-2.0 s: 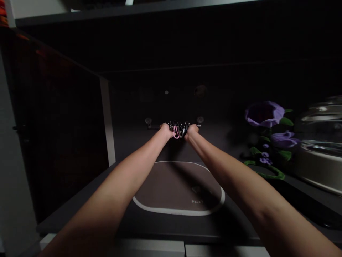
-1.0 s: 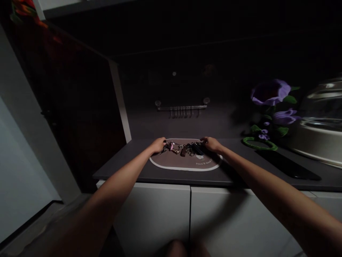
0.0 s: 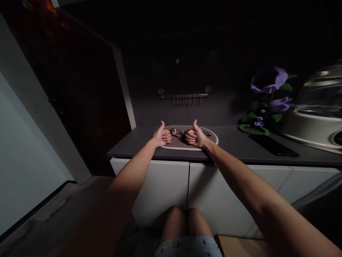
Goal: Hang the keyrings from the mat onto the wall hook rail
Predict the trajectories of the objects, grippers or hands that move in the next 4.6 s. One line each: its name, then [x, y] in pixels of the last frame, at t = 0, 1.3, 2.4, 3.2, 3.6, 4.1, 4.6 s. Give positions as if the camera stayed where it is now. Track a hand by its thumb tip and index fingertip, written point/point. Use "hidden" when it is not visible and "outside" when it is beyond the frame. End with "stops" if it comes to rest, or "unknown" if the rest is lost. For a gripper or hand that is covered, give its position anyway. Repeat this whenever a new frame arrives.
small black-headed key on ring: [166, 134] [166, 134] [165, 133] [167, 126] [168, 124] stops
left hand: [162, 121]/[163, 134] [168, 125]/[169, 126] [167, 127]/[167, 129] [168, 121]/[167, 122] stops
right hand: [195, 120]/[196, 135] [174, 124]/[173, 123] [173, 128]/[173, 129] [169, 127]/[169, 126] [169, 126]/[170, 125] [170, 125]/[170, 124] [172, 123]/[170, 123]

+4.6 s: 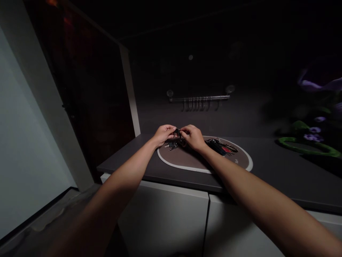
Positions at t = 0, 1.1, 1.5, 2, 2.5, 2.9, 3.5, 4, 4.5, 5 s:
small black-headed key on ring: [177, 132] hidden hidden [185, 113] stops
small black-headed key on ring: hidden hidden hidden hidden hidden [174, 144] [174, 144] [175, 139] [174, 133] [175, 135]
left hand: [177, 128]/[176, 129] [174, 132]/[176, 136] [174, 132]/[175, 135] [172, 132]/[174, 135] [172, 133]/[174, 134] [173, 140]/[174, 139] [172, 144]/[173, 143] [173, 136]/[174, 135] [173, 131]/[172, 130] [174, 131]/[173, 130]

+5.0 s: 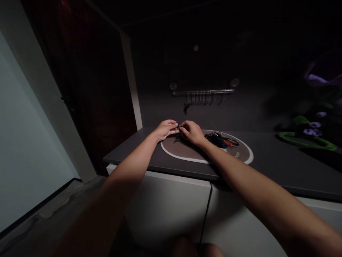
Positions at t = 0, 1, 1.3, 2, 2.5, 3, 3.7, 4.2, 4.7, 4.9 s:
small black-headed key on ring: [179, 128] [185, 127] [188, 127] [193, 105] [192, 104] [192, 105] [192, 107] stops
left hand: [178, 125]/[177, 124] [182, 131]/[182, 129] [181, 130]/[182, 131] [180, 129]/[181, 132] [180, 129]/[181, 132] [181, 129]/[181, 132] [179, 129]/[180, 131] [177, 128]/[179, 130] [181, 134]/[179, 136] [181, 137]/[179, 139]
right hand: [181, 128]/[180, 127] [187, 123]/[185, 123] [190, 122]/[189, 123] [196, 102]/[196, 103] [196, 100]/[195, 101] [195, 101]/[195, 100] [195, 105]/[195, 104] unknown

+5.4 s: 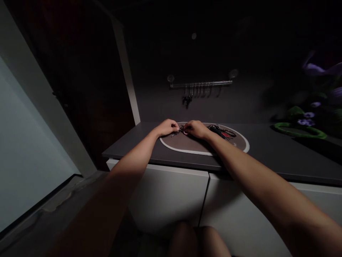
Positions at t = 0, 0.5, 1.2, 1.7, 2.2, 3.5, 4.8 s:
small keyring with dark and silver keys: [180, 131] [180, 126] [180, 123] [185, 117] [195, 103] [193, 99] [192, 99]
left hand: [179, 130]/[179, 131] [180, 123]/[179, 123] [180, 120]/[179, 120] [185, 117]/[183, 118] [184, 112]/[184, 115] [181, 119]/[181, 122] [180, 125]/[182, 124]
right hand: [186, 130]/[184, 131] [182, 128]/[181, 128] [182, 122]/[183, 122] [186, 116]/[187, 118] [195, 99]/[197, 102] [195, 95]/[195, 95] [189, 119]/[189, 118]

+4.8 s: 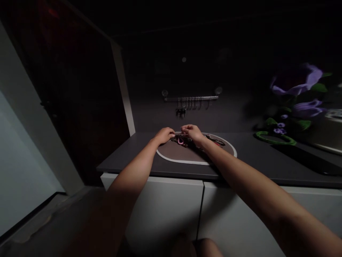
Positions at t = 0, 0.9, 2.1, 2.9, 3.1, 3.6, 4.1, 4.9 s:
keyring with brown fob: [175, 139] [172, 140] [178, 129] [180, 131] [181, 131] [185, 128] [191, 118] [188, 116]
left hand: [174, 136]/[176, 135] [174, 135]/[174, 136] [174, 123]/[174, 123] [177, 124]/[176, 124] [178, 124]/[177, 123] [179, 125]/[179, 123] [182, 131]/[181, 132] [181, 132]/[181, 133]
right hand: [183, 130]/[182, 129] [180, 138]/[177, 138] [181, 126]/[178, 125] [181, 125]/[181, 126] [182, 124]/[182, 125] [185, 121]/[185, 122] [191, 109]/[192, 111] [189, 109]/[189, 108]

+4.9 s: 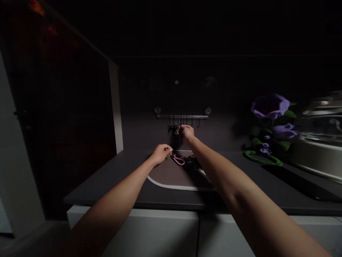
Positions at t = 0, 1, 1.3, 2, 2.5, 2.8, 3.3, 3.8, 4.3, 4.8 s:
keyring with pink loop strap: [179, 161] [179, 161] [179, 161] [179, 161] [179, 161] [178, 161] [180, 161] [181, 151] [183, 155] [184, 153]
left hand: [173, 150]/[173, 152] [169, 150]/[171, 152] [169, 151]/[171, 151] [169, 153]/[171, 149] [172, 153]/[173, 154] [170, 154]/[170, 155] [173, 147]/[172, 148] [175, 138]/[175, 138] [178, 139]/[177, 139] [180, 138]/[180, 138]
right hand: [181, 126]/[181, 126] [181, 130]/[181, 132] [180, 138]/[181, 139] [183, 153]/[179, 152] [182, 154]/[179, 154] [182, 154]/[178, 153] [181, 153]/[178, 150] [182, 142]/[179, 142] [180, 143]/[178, 143] [183, 141]/[182, 143]

